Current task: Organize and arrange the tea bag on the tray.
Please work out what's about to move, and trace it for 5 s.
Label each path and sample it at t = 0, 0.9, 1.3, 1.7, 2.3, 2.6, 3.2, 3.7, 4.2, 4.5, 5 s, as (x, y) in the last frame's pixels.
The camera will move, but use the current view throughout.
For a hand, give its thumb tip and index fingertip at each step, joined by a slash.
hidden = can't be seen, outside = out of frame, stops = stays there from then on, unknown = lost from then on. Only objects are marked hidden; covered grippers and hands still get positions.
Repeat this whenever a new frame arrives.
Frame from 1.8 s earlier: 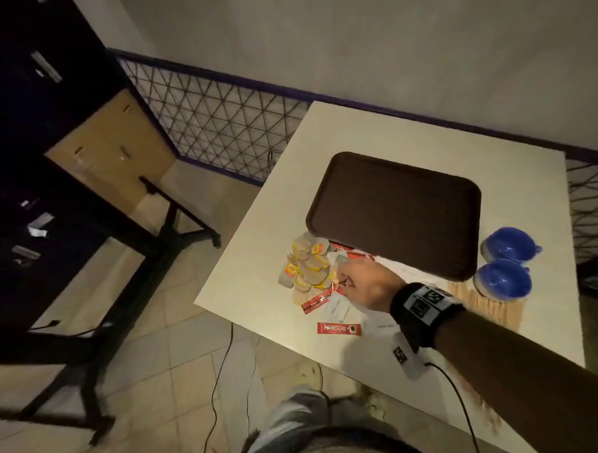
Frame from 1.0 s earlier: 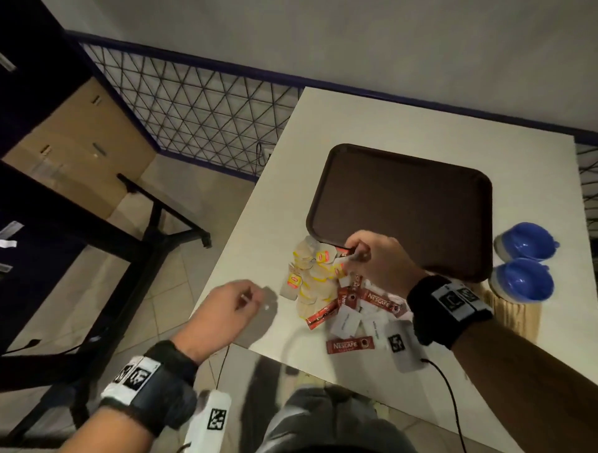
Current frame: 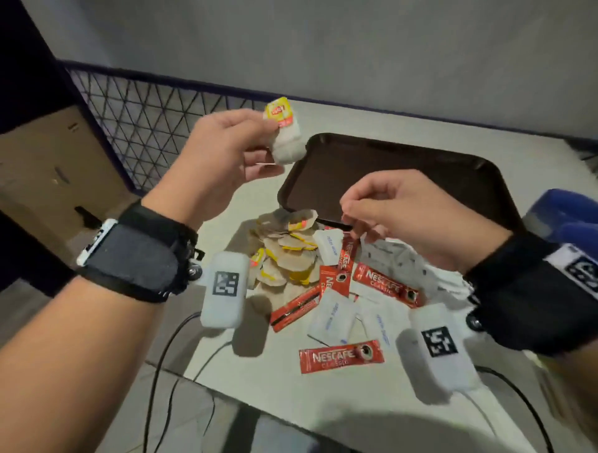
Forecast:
tea bag with yellow tag: (285, 134) (279, 123) (292, 138) (323, 141) (309, 126) (303, 127) (274, 104) (273, 101) (293, 118) (305, 128) hidden
tea bag with yellow tag: (301, 220) (302, 210) (306, 177) (324, 173) (318, 154) (312, 155) (285, 135) (284, 135) (287, 145) (295, 153) (309, 162)
left hand: (276, 129)/(279, 130) (274, 120)/(279, 123) (289, 133)/(283, 119) (320, 154)/(318, 151) (305, 138)/(315, 140) (310, 137)/(317, 141) (277, 115)/(286, 117) (270, 113)/(285, 111) (276, 116)/(295, 123) (291, 125)/(305, 134) (302, 132)/(317, 147)
right hand: (347, 208)/(343, 211) (302, 207)/(307, 209) (305, 163)/(304, 162) (323, 159)/(315, 134) (320, 156)/(317, 124) (316, 156)/(314, 131) (299, 173)/(301, 162) (301, 195)/(296, 194) (325, 151)/(322, 125) (324, 134)/(315, 124) (328, 130)/(325, 121)

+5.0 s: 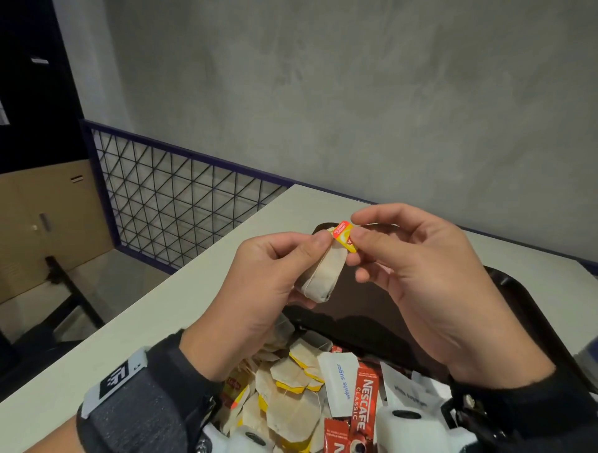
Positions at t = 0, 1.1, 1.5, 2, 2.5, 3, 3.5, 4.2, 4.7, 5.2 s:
tea bag with yellow tag: hidden (323, 246) (328, 220) (330, 221) (332, 228) (330, 223) (313, 212) (315, 230) (319, 238) (321, 236)
tea bag with yellow tag: (326, 268) (345, 280) (336, 262) (333, 267) (331, 279) (327, 275) (341, 258) (344, 257) (347, 262) (355, 265)
left hand: (324, 234)/(337, 251) (300, 213)/(333, 250) (332, 266)/(336, 219) (333, 276)/(334, 215) (346, 286)/(343, 223) (335, 273)/(338, 221) (301, 232)/(316, 214) (341, 261)/(338, 251) (346, 262)/(342, 265) (331, 258)/(341, 252)
right hand: (355, 236)/(353, 224) (353, 257)/(356, 224) (353, 248)/(358, 221) (354, 253)/(356, 226) (343, 262)/(334, 224) (337, 252)/(340, 224) (349, 247)/(353, 255) (353, 246)/(354, 250) (350, 246)/(356, 248) (354, 251)/(361, 255)

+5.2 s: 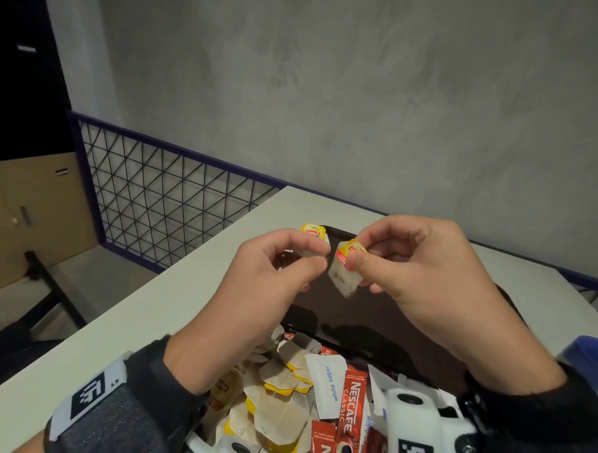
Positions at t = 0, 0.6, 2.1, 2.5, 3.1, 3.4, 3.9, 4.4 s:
tea bag with yellow tag: (314, 238) (329, 246) (345, 224) (326, 229) stops
tea bag with yellow tag: (347, 268) (336, 280) (344, 225) (325, 231) stops
tea bag with yellow tag: hidden hidden (296, 347) (296, 347) (296, 347) (296, 347) (289, 355) (309, 343)
left hand: (322, 261)/(333, 255) (325, 275)/(319, 240) (261, 227)/(254, 211) (258, 222)/(255, 211) (259, 223)/(259, 214) (259, 223)/(260, 217) (270, 220)/(272, 216) (280, 228)/(282, 228)
right hand: (345, 254)/(353, 258) (334, 266)/(338, 235) (349, 233)/(348, 225) (332, 233)/(331, 225) (314, 241)/(333, 218) (315, 232)/(335, 214) (268, 373)/(291, 356) (306, 335)/(302, 343)

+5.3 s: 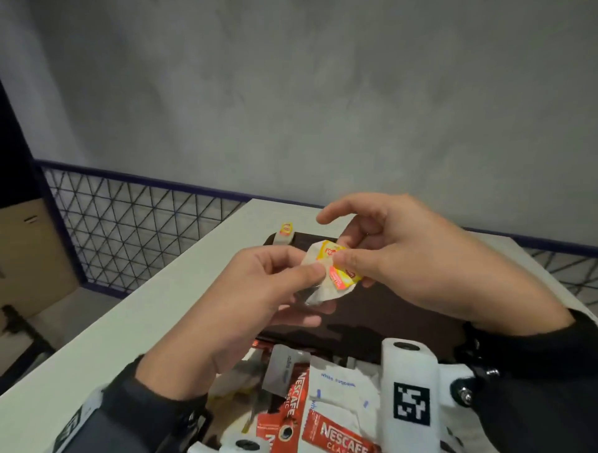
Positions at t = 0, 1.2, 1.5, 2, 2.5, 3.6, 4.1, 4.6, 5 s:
tea bag with yellow tag: (324, 269) (280, 248) (270, 236) (265, 231) (264, 229) (264, 232) (257, 226) (252, 220) (250, 223)
tea bag with yellow tag: (333, 276) (286, 274) (321, 275) (287, 267) (290, 267) (295, 258) (289, 261) (279, 265) (293, 263)
left hand: (324, 272)/(330, 278) (267, 242)/(287, 247) (253, 233)/(273, 231) (252, 230)/(270, 225) (257, 234)/(269, 233) (258, 235)/(274, 232) (256, 238)/(264, 234) (244, 230)/(255, 219) (240, 226)/(249, 225)
right hand: (324, 256)/(314, 226) (303, 254)/(300, 247) (312, 252)/(302, 240) (275, 243)/(279, 248) (287, 232)/(281, 241) (289, 233)/(283, 237) (282, 234)/(281, 243) (271, 243)/(269, 246) (297, 245)/(289, 246)

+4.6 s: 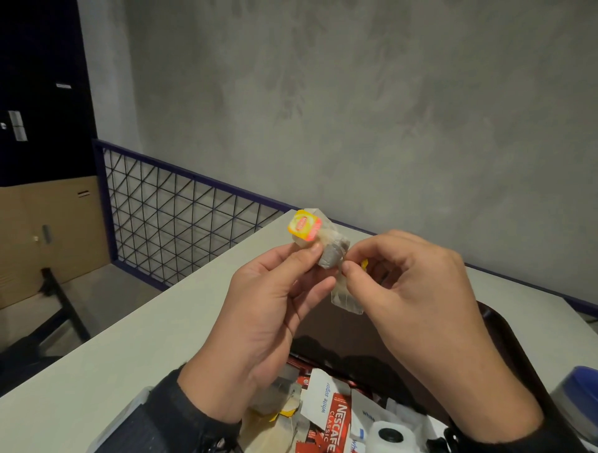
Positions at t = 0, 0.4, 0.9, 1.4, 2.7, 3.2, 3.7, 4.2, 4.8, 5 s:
tea bag with yellow tag: (320, 238) (319, 241) (337, 274) (338, 258) (340, 272) (348, 269) (367, 258) (319, 261) stops
tea bag with yellow tag: (349, 291) (367, 293) (347, 283) (354, 269) (348, 279) (357, 275) (370, 267) (319, 264) stops
left hand: (316, 249)/(324, 239) (312, 244)/(322, 244) (331, 261)/(348, 267) (320, 259)/(341, 251) (356, 285)/(373, 277) (338, 269)/(361, 274) (314, 229)/(333, 237) (249, 233)/(260, 236) (236, 226)/(241, 229) (238, 228)/(244, 231)
right hand: (342, 267)/(341, 270) (372, 274)/(368, 276) (354, 274)/(356, 252) (371, 262)/(374, 247) (364, 258)/(368, 236) (364, 256)/(364, 266) (371, 250)/(369, 255) (322, 265)/(321, 258) (316, 264)/(323, 255) (308, 269)/(329, 250)

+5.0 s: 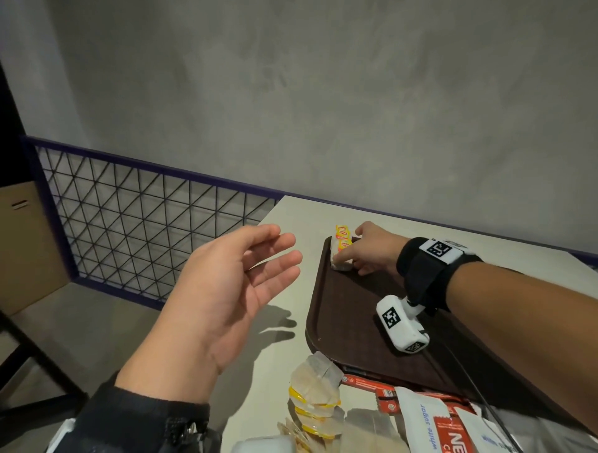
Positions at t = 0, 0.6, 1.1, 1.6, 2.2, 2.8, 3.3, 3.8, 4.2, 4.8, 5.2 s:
pair of tea bags with yellow tags: (316, 380) (316, 380) (316, 380) (316, 380) (313, 400) (340, 336) (499, 315) (494, 305) (491, 303) (484, 298) (482, 297)
left hand: (272, 227)/(281, 230) (274, 231)/(284, 234) (278, 232)/(287, 236) (278, 231)/(288, 234) (278, 232)/(290, 235) (309, 230)/(320, 235) (551, 320)/(557, 322) (557, 332)/(544, 305) (561, 330)/(526, 302) (516, 302)/(494, 294) (502, 290)/(483, 289)
right hand: (335, 262)/(352, 237) (340, 261)/(347, 232) (336, 262)/(348, 234) (309, 360)/(311, 345) (302, 425)/(311, 396) (356, 312)/(358, 324) (533, 295)/(525, 293) (532, 289)/(538, 283) (537, 276)/(531, 276) (531, 275)/(528, 255) (549, 276)/(555, 273)

